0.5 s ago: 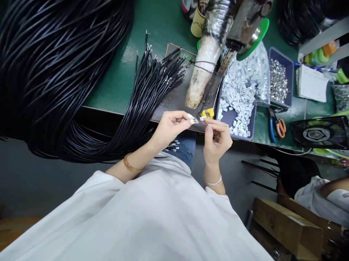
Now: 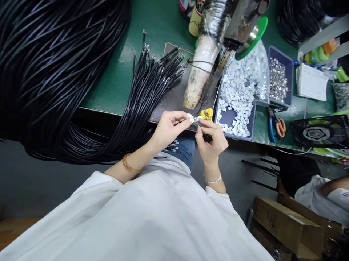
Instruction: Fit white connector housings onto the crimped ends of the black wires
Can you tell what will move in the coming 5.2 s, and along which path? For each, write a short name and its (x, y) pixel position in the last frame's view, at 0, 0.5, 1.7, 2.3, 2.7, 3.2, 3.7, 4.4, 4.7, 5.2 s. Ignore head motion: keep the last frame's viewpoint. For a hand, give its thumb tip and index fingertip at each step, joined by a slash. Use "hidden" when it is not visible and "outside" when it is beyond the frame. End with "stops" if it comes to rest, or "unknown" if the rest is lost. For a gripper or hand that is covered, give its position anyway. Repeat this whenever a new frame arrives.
white connector housing: (198, 118) (199, 117) (198, 120) (201, 117) (200, 117) (200, 125) hidden hidden hidden hidden
black wire with crimped end: hidden hidden hidden hidden hidden hidden hidden (139, 92) (178, 125) (184, 131)
left hand: (199, 121)/(195, 121) (199, 122)/(196, 120) (197, 123)/(196, 124) (196, 119)/(196, 119) (195, 121)/(195, 123) (194, 127)/(195, 131) (165, 103)/(163, 95) (146, 100)/(141, 98) (188, 129)/(189, 120) (194, 137)/(195, 126)
right hand: (199, 129)/(198, 130) (199, 126)/(198, 128) (201, 124)/(200, 125) (200, 123)/(199, 123) (200, 122)/(200, 123) (232, 132)/(227, 132) (229, 115)/(231, 118) (229, 119)/(230, 122) (231, 116)/(232, 120) (218, 126)/(215, 127)

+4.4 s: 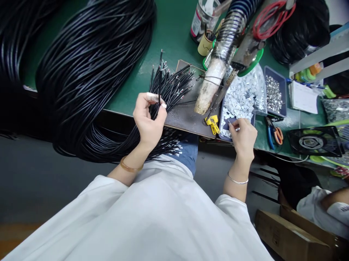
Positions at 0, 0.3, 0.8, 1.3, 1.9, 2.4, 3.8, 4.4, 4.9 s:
black wire with crimped end: (160, 99) (190, 127) (194, 134) (199, 130) (200, 131) (201, 138) (196, 122) stops
white connector housing: hidden hidden (222, 125) (205, 126) (205, 126) (204, 127) (209, 121) stops
left hand: (165, 106)/(161, 104) (198, 131)/(199, 124) (203, 139)/(204, 130) (207, 128)/(201, 131) (211, 131)/(200, 140) (208, 139)/(204, 142) (205, 123)/(205, 125) stops
right hand: (232, 125)/(233, 128) (235, 122)/(235, 126) (224, 130)/(222, 131) (208, 130)/(206, 130) (206, 131)/(206, 130) (209, 133)/(207, 133) (208, 129)/(207, 132) stops

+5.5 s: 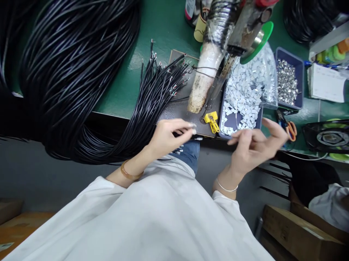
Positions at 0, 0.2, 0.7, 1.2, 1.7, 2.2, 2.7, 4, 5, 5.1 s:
black wire with crimped end: hidden hidden (181, 120) (196, 131) (195, 128) (197, 130) (197, 133) (191, 132) (195, 132) (194, 130)
white connector housing: hidden hidden hidden (231, 119) (203, 124) (207, 123) (203, 127) (203, 129) (206, 127) (226, 125)
left hand: (191, 130)/(194, 127) (172, 106)/(172, 99) (185, 123)/(183, 118) (205, 136)/(202, 132) (204, 131)/(201, 131) (206, 130)/(199, 134) (209, 138)/(201, 140) (201, 134)/(200, 134) (206, 134)/(201, 134) (205, 133)/(202, 134)
right hand: (244, 130)/(253, 125) (228, 124)/(231, 127) (230, 116)/(229, 118) (235, 121)/(236, 124) (206, 130)/(204, 128) (208, 129)/(206, 128) (205, 134)/(203, 134) (205, 133)/(204, 132) (211, 135)/(210, 133) (223, 133)/(223, 131)

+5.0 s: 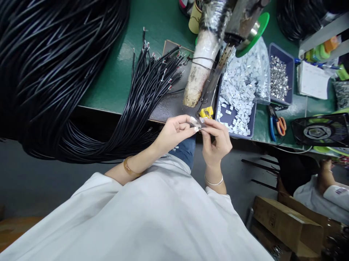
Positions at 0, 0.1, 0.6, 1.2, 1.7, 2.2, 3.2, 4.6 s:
black wire with crimped end: (191, 127) (190, 125) (188, 123) (188, 123) (187, 120) (185, 119) (186, 116) (184, 140)
white connector housing: (202, 122) (222, 120) (205, 121) (218, 118) (199, 120) (201, 120) (200, 115) (200, 141)
left hand: (202, 129)/(198, 128) (201, 127)/(198, 129) (196, 127)/(194, 128) (199, 127)/(194, 128) (201, 123)/(196, 124) (198, 121)/(195, 123) (196, 117)/(196, 119) (190, 137)/(190, 136)
right hand: (207, 129)/(206, 127) (219, 127)/(219, 125) (209, 128)/(207, 127) (216, 128)/(216, 127) (199, 131)/(198, 130) (223, 136)/(224, 132) (201, 122)/(201, 123) (225, 129)/(228, 123)

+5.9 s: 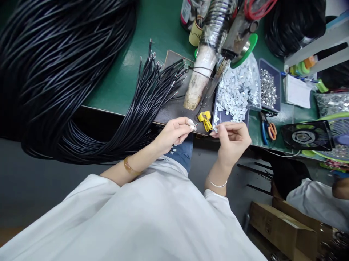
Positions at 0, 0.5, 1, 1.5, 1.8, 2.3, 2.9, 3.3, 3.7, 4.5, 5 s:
black wire with crimped end: (191, 126) (191, 128) (188, 126) (187, 120) (187, 120) (187, 119) (186, 122) (187, 120) (186, 124) hidden hidden
white connector housing: (216, 129) (199, 125) (204, 124) (197, 121) (201, 118) (200, 119) (200, 122) (200, 119) (199, 122) hidden hidden
left hand: (198, 128)/(193, 128) (205, 132)/(197, 132) (197, 130)/(194, 129) (197, 123)/(196, 125) (196, 121)/(196, 122) (195, 121)/(195, 122) (195, 123)/(195, 125) (197, 122)/(195, 124) (193, 124)/(194, 127) (165, 99)/(164, 96) (194, 129)/(190, 129)
right hand: (219, 124)/(222, 130) (201, 129)/(199, 129) (209, 131)/(206, 128) (199, 129)/(199, 129) (200, 126)/(199, 126) (200, 125)/(200, 126) (231, 129)/(233, 126) (202, 126)/(202, 128) (214, 126)/(214, 128) (226, 113)/(228, 116) (224, 121)/(228, 127)

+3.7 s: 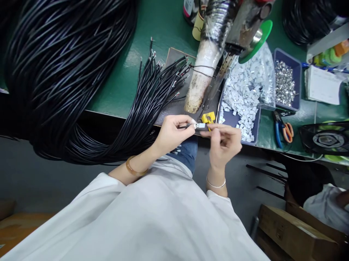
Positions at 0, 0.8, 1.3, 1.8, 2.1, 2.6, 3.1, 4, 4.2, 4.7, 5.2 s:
black wire with crimped end: hidden hidden (189, 130) (195, 132) (196, 133) (196, 138) (190, 128) (193, 131) (193, 132) (192, 130) (191, 126)
white connector housing: hidden hidden (223, 126) (203, 127) (202, 129) (202, 129) (205, 130) (205, 126) (202, 126) (214, 127) (200, 125)
black wire with crimped end: hidden hidden (185, 127) (188, 130) (189, 132) (192, 134) (185, 125) (188, 126) (188, 127) (186, 126) (185, 123)
left hand: (195, 127)/(196, 130) (164, 101)/(164, 98) (193, 136)/(190, 134) (200, 135)/(196, 137) (205, 137)/(198, 139) (202, 140)/(200, 140) (201, 131)/(193, 132) (198, 130)/(190, 137) (201, 133)/(192, 138) (200, 132)/(196, 134) (200, 128)/(195, 132)
right hand: (217, 130)/(217, 133) (233, 113)/(235, 116) (229, 124)/(233, 131) (204, 132)/(203, 131) (203, 134)/(202, 133) (205, 132)/(204, 132) (208, 136)/(209, 137) (205, 133)/(205, 131) (202, 132)/(203, 131) (212, 136)/(212, 135) (203, 135)/(204, 135)

